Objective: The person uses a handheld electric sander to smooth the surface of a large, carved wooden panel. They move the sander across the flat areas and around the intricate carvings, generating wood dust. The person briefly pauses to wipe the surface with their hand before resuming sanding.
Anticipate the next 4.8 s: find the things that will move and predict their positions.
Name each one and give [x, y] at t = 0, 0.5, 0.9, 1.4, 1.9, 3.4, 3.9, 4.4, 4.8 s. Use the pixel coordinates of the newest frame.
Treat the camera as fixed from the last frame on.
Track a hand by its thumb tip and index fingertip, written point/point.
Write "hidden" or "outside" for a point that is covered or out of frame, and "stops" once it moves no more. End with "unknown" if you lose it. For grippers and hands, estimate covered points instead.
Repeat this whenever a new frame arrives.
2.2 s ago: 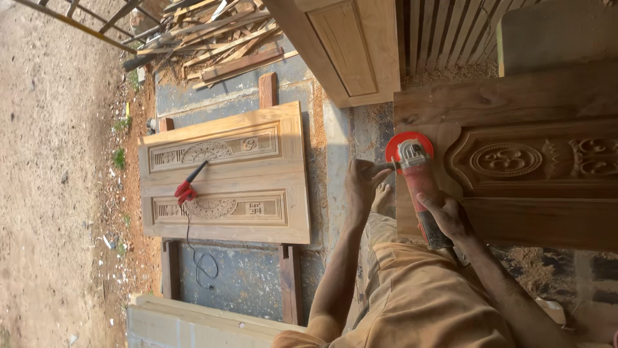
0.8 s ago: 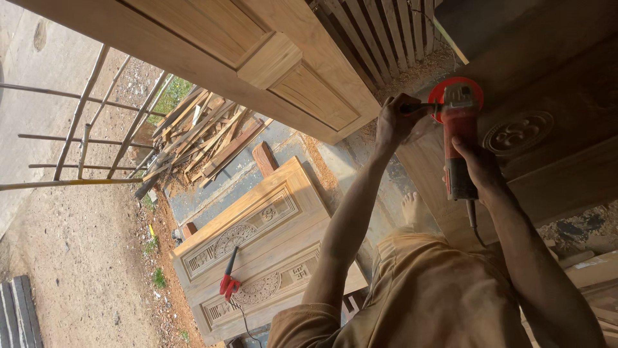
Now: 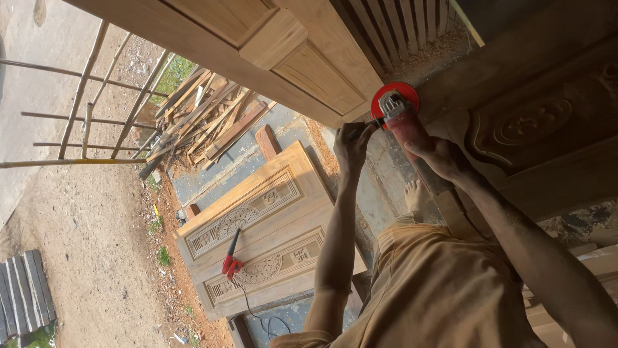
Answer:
red electric disc sander: [409, 130] [422, 160] [439, 183] [538, 106] [453, 177] [496, 283] [419, 180] [461, 288] [503, 274]
left hand: [372, 126]/[362, 124] [389, 155]/[380, 154] [407, 178]/[396, 178] [503, 77]/[489, 73] [423, 165]/[412, 164] [471, 260]/[470, 253] [389, 167]/[383, 160] [445, 256]/[443, 247] [502, 238]/[502, 224]
right hand: [409, 149]/[416, 160] [428, 172]/[436, 184] [446, 198]/[449, 201] [537, 111]/[522, 133] [453, 194]/[460, 200] [484, 302]/[482, 301] [415, 198]/[420, 205] [450, 303]/[447, 298] [487, 284]/[469, 280]

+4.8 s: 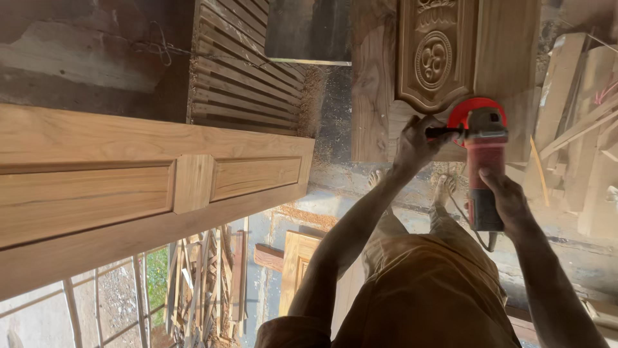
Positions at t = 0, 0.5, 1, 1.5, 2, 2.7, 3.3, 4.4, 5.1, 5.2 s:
red electric disc sander: [485, 158] [375, 151] [382, 139] [483, 170] [423, 167] [393, 169] [376, 115] [437, 195] [546, 55] [548, 57]
left hand: [453, 137]/[442, 129] [341, 142]/[334, 140] [347, 131]/[341, 128] [456, 144]/[446, 139] [398, 155]/[388, 152] [367, 154]/[359, 153] [341, 100]/[335, 101] [407, 184]/[398, 182] [497, 42]/[480, 44] [497, 40]/[482, 42]
right hand: [486, 175]/[477, 187] [381, 163]/[385, 174] [382, 158]/[387, 171] [475, 184]/[471, 196] [418, 181]/[414, 186] [395, 188]/[391, 191] [373, 123]/[377, 134] [433, 227]/[430, 217] [556, 66]/[548, 86] [559, 58]/[548, 79]

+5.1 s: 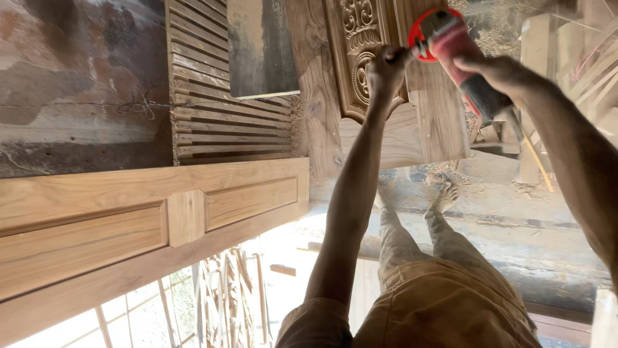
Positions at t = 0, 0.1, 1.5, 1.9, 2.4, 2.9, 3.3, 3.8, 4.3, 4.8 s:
red electric disc sander: [458, 56] [460, 58] [435, 211] [526, 212] [595, 130] [444, 110] [412, 157] [422, 68] outside [401, 70]
left hand: [415, 51]/[405, 54] [416, 49]/[406, 52] [398, 197]/[394, 194] [386, 180]/[389, 178] [354, 160]/[360, 158] [359, 196]/[357, 187] [431, 199]/[422, 207] [435, 105]/[428, 115] outside [415, 107]/[417, 119]
right hand: [460, 66]/[467, 83] [458, 60]/[463, 77] [440, 229]/[441, 234] [513, 248]/[518, 239] [603, 172]/[600, 159] [479, 123]/[463, 116] [440, 146]/[431, 135] [438, 52]/[434, 56] outside [410, 58]/[419, 56]

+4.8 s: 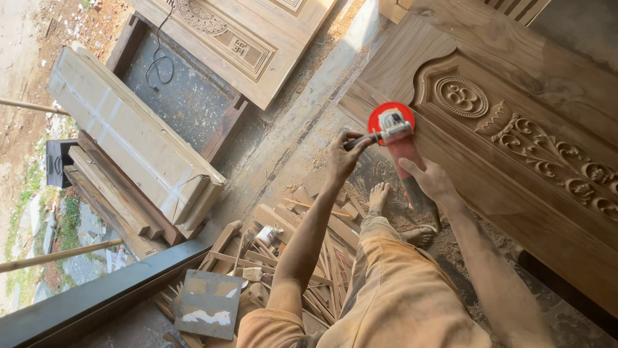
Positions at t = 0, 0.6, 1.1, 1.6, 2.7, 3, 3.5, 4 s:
red electric disc sander: [404, 152] [470, 200] [497, 248] [418, 178] [572, 307] [483, 221] [595, 318] outside
left hand: [367, 142]/[360, 139] [435, 179]/[427, 173] [470, 221]/[461, 212] [385, 166]/[377, 161] [539, 278]/[530, 268] [445, 203]/[435, 196] [557, 287]/[544, 274] outside
right hand: [403, 161]/[404, 171] [472, 213]/[466, 218] [496, 260]/[487, 259] [418, 190]/[418, 189] [572, 322]/[551, 324] [486, 239]/[479, 234] [594, 334]/[573, 334] outside

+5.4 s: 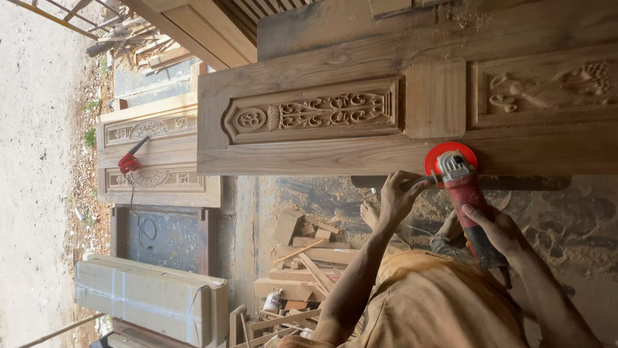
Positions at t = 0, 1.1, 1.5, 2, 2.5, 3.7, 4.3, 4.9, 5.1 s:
red electric disc sander: [465, 195] [433, 131] [444, 187] [462, 67] [458, 181] [511, 219] outside [422, 202] [428, 194]
left hand: [423, 184]/[414, 179] [402, 118]/[392, 122] [412, 174]/[400, 171] [430, 51]/[415, 57] [426, 160]/[415, 160] [471, 205]/[457, 201] outside/[600, 187] [393, 200]/[382, 200] [397, 195]/[387, 196]
right hand: [466, 209]/[462, 216] [434, 136]/[434, 154] [445, 200]/[444, 211] [462, 68]/[460, 95] [457, 191]/[452, 206] [516, 233]/[513, 241] outside [429, 218]/[431, 226] [437, 211]/[446, 222]

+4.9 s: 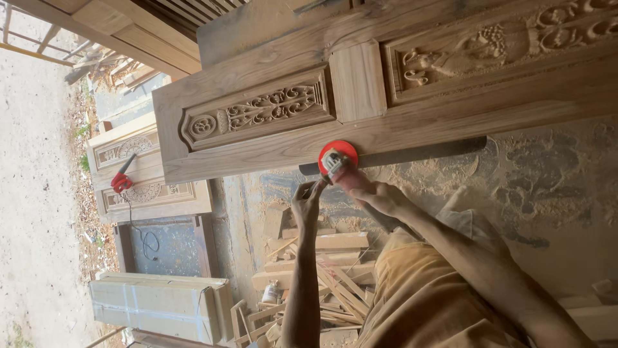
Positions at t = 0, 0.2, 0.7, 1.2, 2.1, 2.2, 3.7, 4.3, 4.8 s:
red electric disc sander: [351, 180] [356, 172] [599, 144] [540, 130] [422, 180] [469, 179] [499, 177] [386, 154] [497, 139]
left hand: [324, 183]/[318, 184] [328, 177]/[322, 180] [548, 131]/[521, 132] [511, 114]/[475, 113] [387, 180]/[378, 183] [431, 174]/[418, 178] [458, 170]/[438, 171] [350, 166]/[344, 163] [449, 145]/[441, 142]
right hand: [355, 194]/[364, 201] [361, 186]/[377, 195] [601, 157]/[595, 176] [547, 143]/[530, 164] [432, 195]/[433, 201] [479, 193]/[480, 206] [513, 193]/[506, 206] [397, 160]/[405, 171] [511, 146]/[510, 156]

